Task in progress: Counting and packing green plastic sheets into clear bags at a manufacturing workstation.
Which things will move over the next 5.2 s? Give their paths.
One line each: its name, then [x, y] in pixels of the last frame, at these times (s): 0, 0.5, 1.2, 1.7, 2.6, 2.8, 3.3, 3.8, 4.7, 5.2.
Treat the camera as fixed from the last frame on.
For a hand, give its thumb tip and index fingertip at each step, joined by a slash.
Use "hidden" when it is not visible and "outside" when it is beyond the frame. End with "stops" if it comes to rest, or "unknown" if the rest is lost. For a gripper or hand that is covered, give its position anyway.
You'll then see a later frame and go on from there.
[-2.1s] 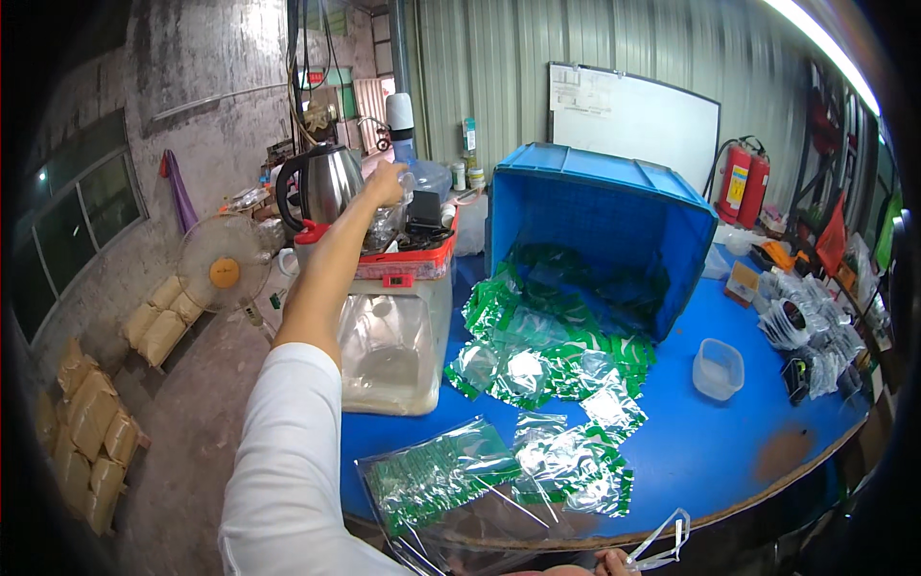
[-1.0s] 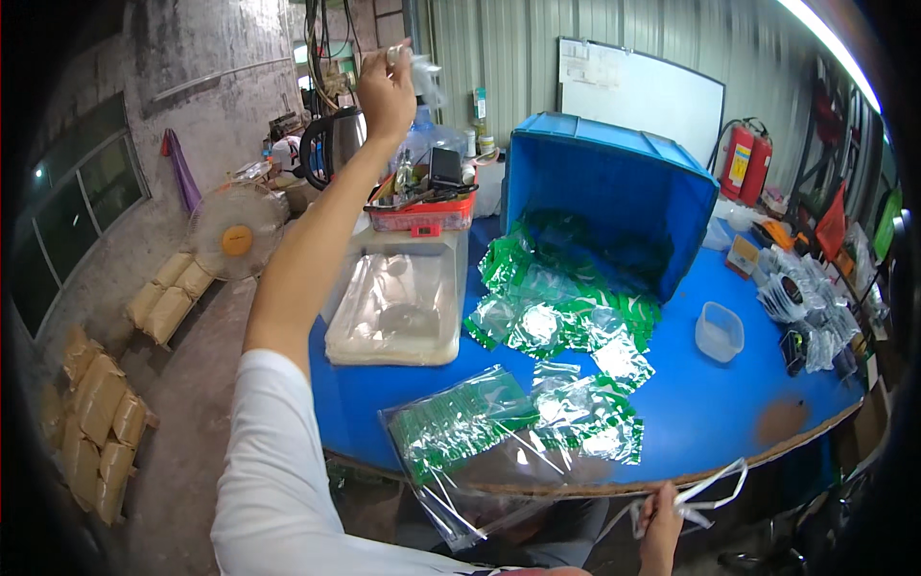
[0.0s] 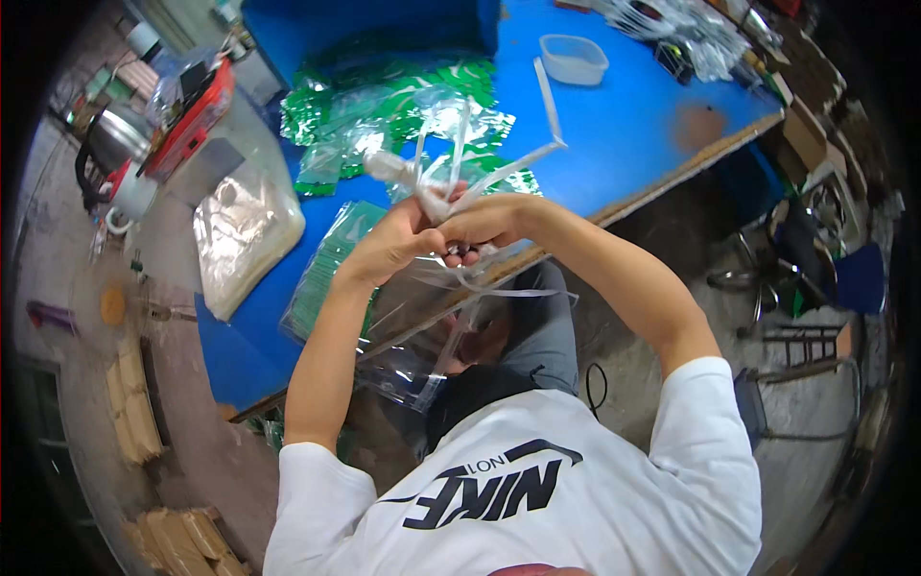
white plastic strip: [458, 202] [374, 122] [429, 169] [440, 188] [467, 180] [461, 182] [447, 187] [444, 193] [439, 204] hidden
crumpled clear plastic scrap: [389, 168] [321, 143] [436, 197] [428, 179] [437, 186] [431, 187] [416, 190] [422, 196] [432, 205] hidden
left hand: [449, 225]/[470, 202] [372, 145]/[382, 161] [409, 192]/[422, 184] [401, 183]/[402, 179] [415, 207]/[433, 199] [406, 212]/[417, 205] [402, 200]/[410, 200] [401, 228]/[403, 224] [415, 207]/[419, 198] [430, 207]/[429, 196]
right hand: [424, 242]/[437, 253] [437, 201]/[436, 207] [459, 120]/[454, 126] [461, 235]/[466, 226] [463, 183]/[453, 178] [447, 228]/[441, 221] [468, 211]/[469, 205] [433, 241]/[431, 235] [456, 245]/[445, 236] [432, 209]/[443, 207]

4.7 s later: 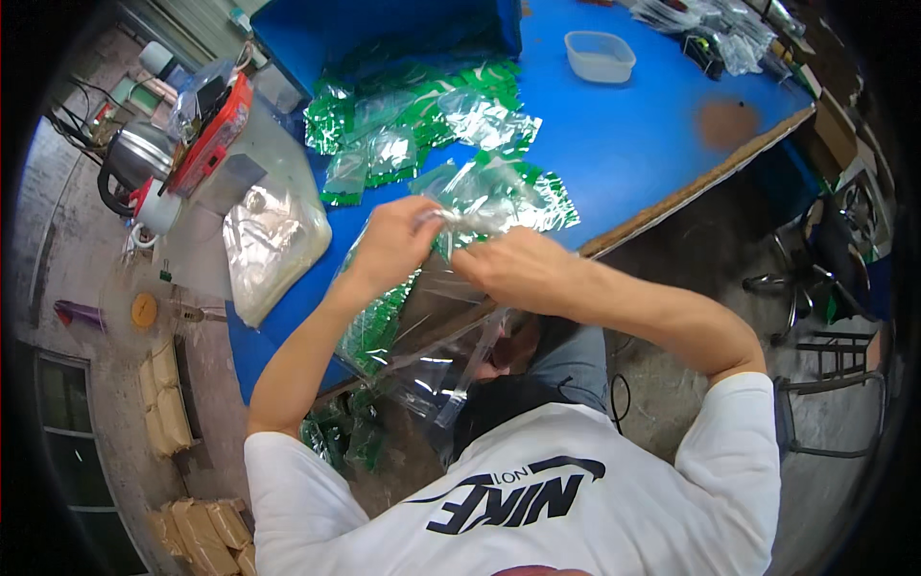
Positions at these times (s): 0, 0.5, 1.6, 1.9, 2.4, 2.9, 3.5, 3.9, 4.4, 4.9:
white plastic strip: [458, 220] hidden hidden [647, 155] [659, 99] stops
large clear bag packed with green sheets: [389, 324] [389, 324] [389, 324] [389, 324] [376, 311] [377, 305] [363, 329] [313, 353] [310, 364] [310, 364]
small pile of green and clear plastic sheets: [504, 194] [504, 194] [504, 194] [504, 194] [504, 194] [504, 194] [463, 208] [450, 239] [432, 247] [432, 247]
left hand: [434, 223]/[439, 213] [450, 221]/[449, 210] [559, 220]/[529, 177] [399, 274]/[372, 238] [360, 329]/[331, 304] [382, 296]/[355, 269] [362, 335]/[332, 301] [362, 369]/[350, 352] [416, 360]/[427, 352] [411, 375]/[401, 362]
right hand: [478, 261]/[467, 252] [451, 225]/[462, 222] [531, 142]/[519, 145] [644, 106]/[638, 131] [707, 38]/[701, 33] [515, 219]/[508, 193] [482, 201]/[492, 162] [450, 248]/[440, 206] [426, 335]/[430, 312] [437, 312]/[444, 277]

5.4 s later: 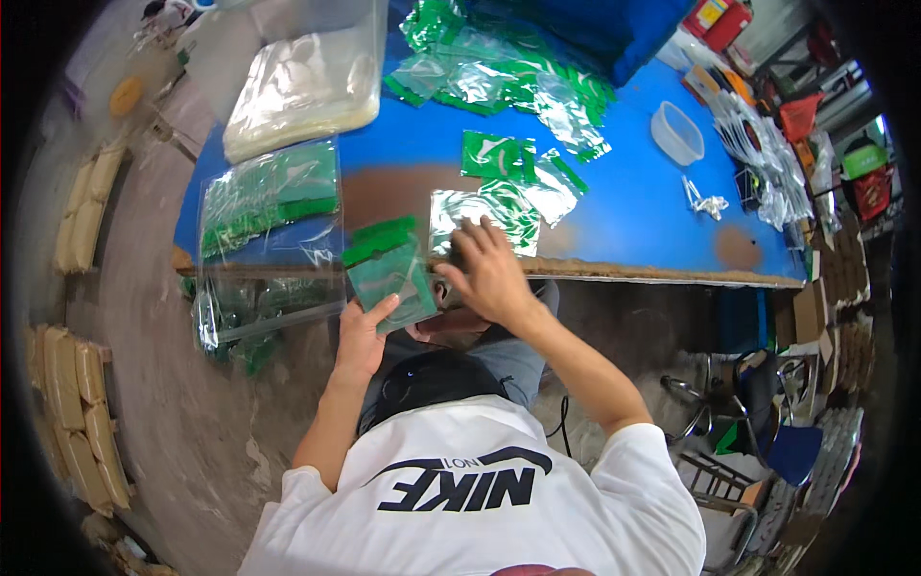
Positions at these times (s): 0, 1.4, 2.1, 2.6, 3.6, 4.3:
stack of green and clear plastic sheets: [390, 274] [378, 298] [422, 274] [403, 295] [411, 275] [385, 297]
small pile of green and clear plastic sheets: [504, 190] [557, 190] hidden hidden hidden hidden
large heap of green and clear plastic sheets: [501, 72] [501, 72] [501, 72] [505, 79] [529, 112] [513, 88]
left hand: [395, 298]/[392, 280] [385, 322]/[382, 299] [427, 293]/[431, 284] [409, 322]/[405, 298] [414, 302]/[411, 278] [392, 332]/[391, 299]
right hand: [452, 260]/[467, 243] [433, 281]/[430, 262] [469, 244]/[460, 241] [477, 71]/[519, 47] [557, 209]/[589, 199] [439, 210]/[435, 187]

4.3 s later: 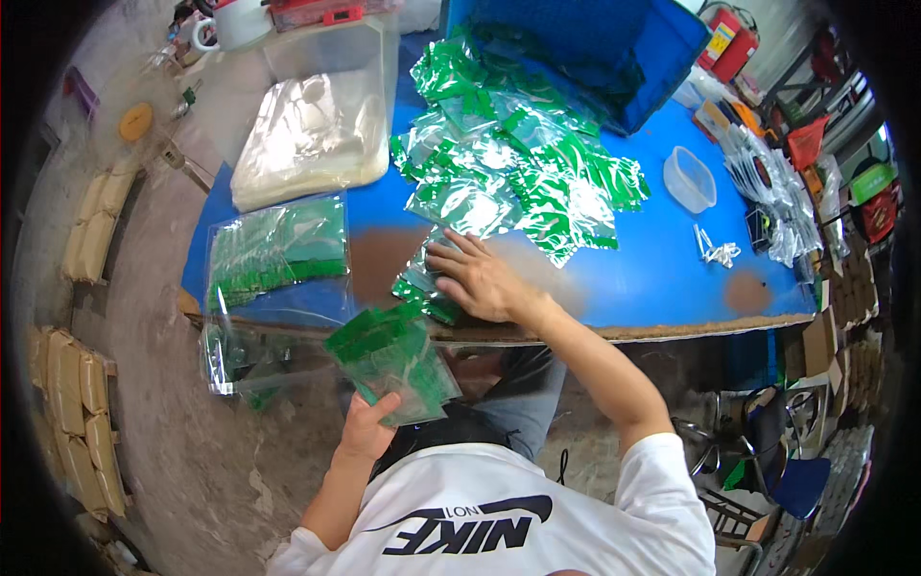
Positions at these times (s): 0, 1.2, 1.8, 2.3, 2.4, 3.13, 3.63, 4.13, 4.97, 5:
stack of green and clear plastic sheets: [391, 360] [396, 343] [394, 330] [376, 347] [373, 342] [384, 335] [403, 351] [456, 378] [380, 344] [375, 346]
left hand: [399, 395]/[397, 361] [412, 368]/[407, 345] [402, 362]/[403, 340] [383, 378]/[381, 352] [386, 376]/[385, 349] [390, 368]/[391, 344] [407, 387]/[406, 355] [416, 391]/[433, 363] [381, 389]/[379, 355] [375, 387]/[374, 356]
right hand: [446, 276]/[441, 251] [465, 270]/[465, 249] [450, 329]/[445, 303] [458, 288]/[456, 259] [447, 317]/[440, 293] [485, 281]/[502, 261] [480, 316]/[496, 256] [492, 339]/[485, 307] [483, 284]/[496, 268] [479, 290]/[491, 278]

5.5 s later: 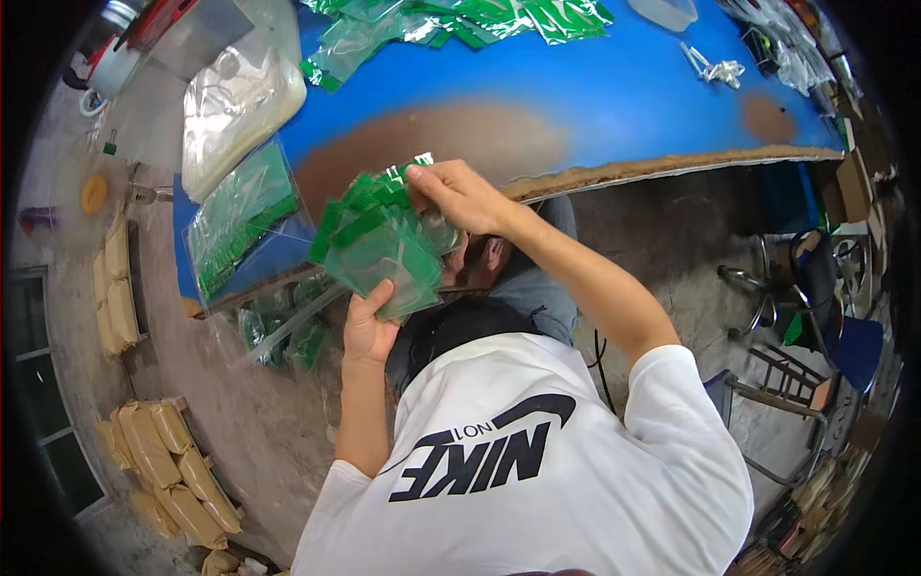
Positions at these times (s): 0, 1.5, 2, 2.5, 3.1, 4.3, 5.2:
stack of green and clear plastic sheets: [377, 248] [427, 297] [413, 269] [407, 260] [407, 188] [396, 145] [382, 228]
left hand: [386, 286]/[382, 256] [423, 322]/[417, 286] [396, 328]/[413, 274] [389, 321]/[419, 270] [402, 228]/[434, 190] [430, 183]/[417, 159] [373, 257]/[386, 230]
right hand: [412, 170]/[425, 204] [455, 233]/[456, 227] [580, 73]/[574, 50] [584, 58]/[583, 57] [529, 83]/[508, 86] [431, 192]/[429, 125] [430, 117]/[458, 72]

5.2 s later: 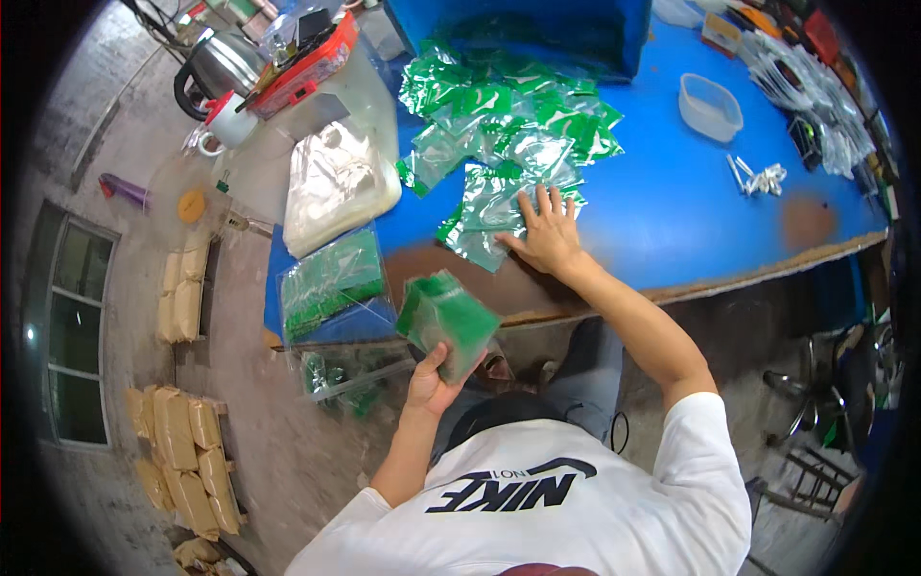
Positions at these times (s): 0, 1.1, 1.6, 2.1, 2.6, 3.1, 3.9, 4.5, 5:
stack of green and clear plastic sheets: [446, 323] [454, 339] [455, 340] [465, 340] [450, 347] [436, 344] [451, 339] [441, 270] [461, 261]
left hand: [435, 345]/[449, 324] [448, 377]/[454, 350] [453, 380]/[454, 354] [461, 384]/[465, 356] [435, 392]/[449, 359] [420, 380]/[447, 341] [451, 381]/[460, 350] [432, 316]/[442, 281] [471, 310]/[449, 247]
right hand: [496, 234]/[523, 193] [515, 270]/[528, 230] [529, 302]/[527, 271] [515, 323]/[513, 298] [527, 326]/[525, 298] [513, 298]/[516, 300] [477, 315]/[501, 265] [499, 214]/[491, 214] [472, 304]/[483, 234]

